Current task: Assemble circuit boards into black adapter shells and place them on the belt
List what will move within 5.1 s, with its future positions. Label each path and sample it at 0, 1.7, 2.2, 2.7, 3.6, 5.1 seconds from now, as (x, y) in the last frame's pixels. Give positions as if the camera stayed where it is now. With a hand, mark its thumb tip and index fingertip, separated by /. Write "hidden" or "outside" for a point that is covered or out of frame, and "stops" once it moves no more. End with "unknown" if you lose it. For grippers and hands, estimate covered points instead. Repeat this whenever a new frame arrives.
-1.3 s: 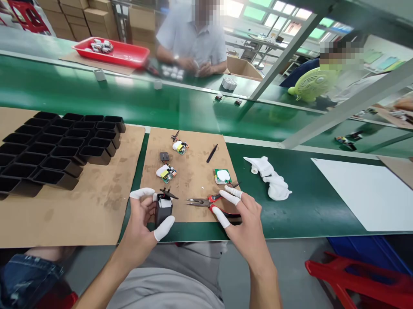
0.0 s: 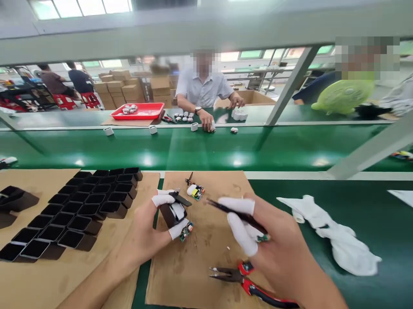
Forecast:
black adapter shell with circuit board: (174, 213) (172, 230) (173, 233) (173, 230) (176, 225) (171, 223)
black tweezers: (236, 215) (192, 217) (193, 218) (194, 219) (194, 217) (196, 220)
left hand: (182, 216)/(177, 202) (180, 231)/(166, 214) (179, 236)/(168, 217) (179, 231)/(172, 213) (178, 227)/(174, 215) (177, 225)/(168, 212)
right hand: (233, 209)/(220, 204) (212, 225)/(207, 241) unknown

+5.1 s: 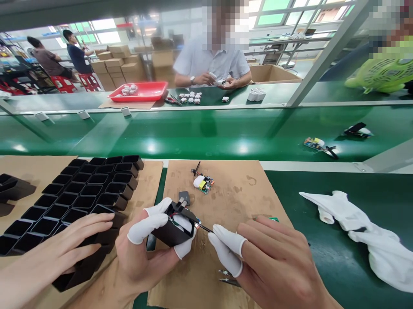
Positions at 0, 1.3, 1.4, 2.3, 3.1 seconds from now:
black adapter shell with circuit board: (174, 228) (177, 229) (176, 228) (179, 229) (182, 217)
black tweezers: (206, 229) (206, 228) (207, 228) (207, 234) (244, 218)
right hand: (229, 227)/(237, 265) (225, 227)/(234, 261) (224, 228)/(229, 252) (219, 232)/(222, 252) (235, 212)/(232, 212)

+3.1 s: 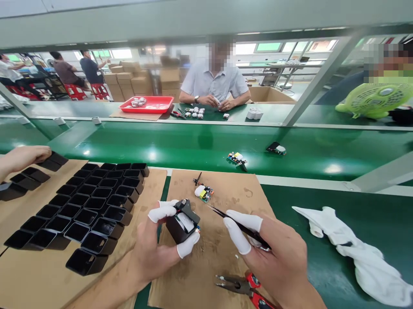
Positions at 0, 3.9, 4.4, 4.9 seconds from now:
black adapter shell with circuit board: (182, 224) (151, 152) stops
black tweezers: (239, 226) (230, 217) stops
circuit board with black plug cap: (277, 149) (201, 144) (226, 177) (234, 257)
right hand: (231, 218)/(228, 217) (195, 141)/(197, 137) (219, 166)/(217, 180) (225, 269)/(226, 244)

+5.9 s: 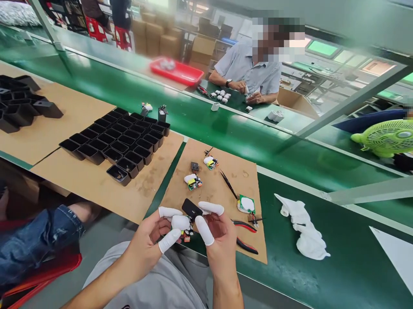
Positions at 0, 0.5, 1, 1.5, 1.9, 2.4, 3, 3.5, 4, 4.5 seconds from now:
circuit board with black plug cap: (184, 223) (175, 208) (170, 197) (180, 198) (198, 210) (200, 212) (198, 225) (206, 222) (202, 234) (194, 232)
black adapter shell: (119, 175) (119, 175) (119, 175) (119, 175) (119, 175) (119, 175) (120, 180) (166, 212) (181, 229) (178, 228)
left hand: (183, 233)/(181, 218) (174, 218)/(173, 206) (168, 201)/(168, 194) (179, 206)/(178, 195) (164, 215)/(158, 197) (136, 183)/(109, 165) (137, 180)/(112, 169) (169, 229)/(162, 189) (187, 247)/(195, 209) (191, 254)/(195, 210)
right hand: (194, 216)/(196, 205) (184, 203)/(184, 191) (208, 203)/(212, 200) (194, 210)/(204, 195) (201, 216)/(207, 203) (191, 212)/(202, 198) (186, 221)/(199, 199) (214, 229)/(210, 207) (202, 266)/(207, 216) (192, 269)/(203, 215)

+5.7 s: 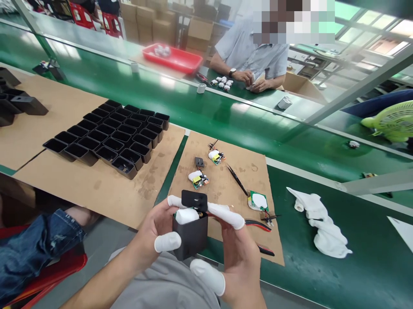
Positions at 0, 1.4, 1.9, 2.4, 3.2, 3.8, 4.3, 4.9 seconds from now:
black tweezers: (237, 180) (237, 180) (237, 180) (237, 180) (237, 180) (237, 180) (235, 178) (253, 221)
circuit board with black plug cap: (188, 215) (194, 259) (198, 253) (191, 239) (202, 215) (174, 194) (198, 206) hidden
black adapter shell: (190, 233) (190, 283) (191, 287) (188, 271) (200, 238) (184, 214) (193, 211) (185, 220)
right hand: (187, 259)/(208, 210) (216, 240)/(215, 238) (214, 241)/(196, 217) (232, 276)/(205, 228) (217, 217)/(213, 201) (196, 225)/(202, 203) (242, 184)/(239, 182) (248, 227)/(234, 213)

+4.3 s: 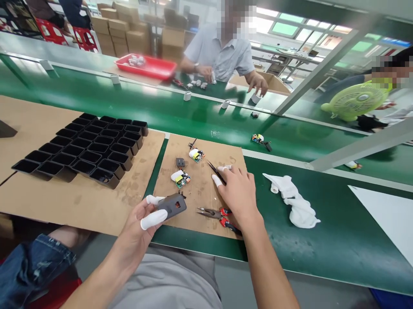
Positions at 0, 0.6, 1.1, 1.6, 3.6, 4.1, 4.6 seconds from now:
black tweezers: (216, 172) (222, 205) (199, 235) (200, 226) (187, 239) (191, 244) (206, 225)
circuit board with black plug cap: (177, 201) hidden hidden (166, 199) (138, 209) (138, 212) (153, 208)
black adapter shell: (172, 206) (165, 215) (155, 214) (164, 217) (152, 228) (152, 233) (158, 222)
left hand: (166, 208)/(163, 201) (159, 218)/(157, 208) (154, 225)/(143, 207) (171, 224)/(155, 209) (160, 231)/(133, 233) (158, 241)/(133, 237) unknown
right hand: (221, 176)/(219, 175) (219, 211)/(208, 201) (193, 236)/(178, 214) (185, 219)/(176, 212) (162, 233)/(154, 228) (170, 236)/(160, 226) (196, 213)/(185, 203)

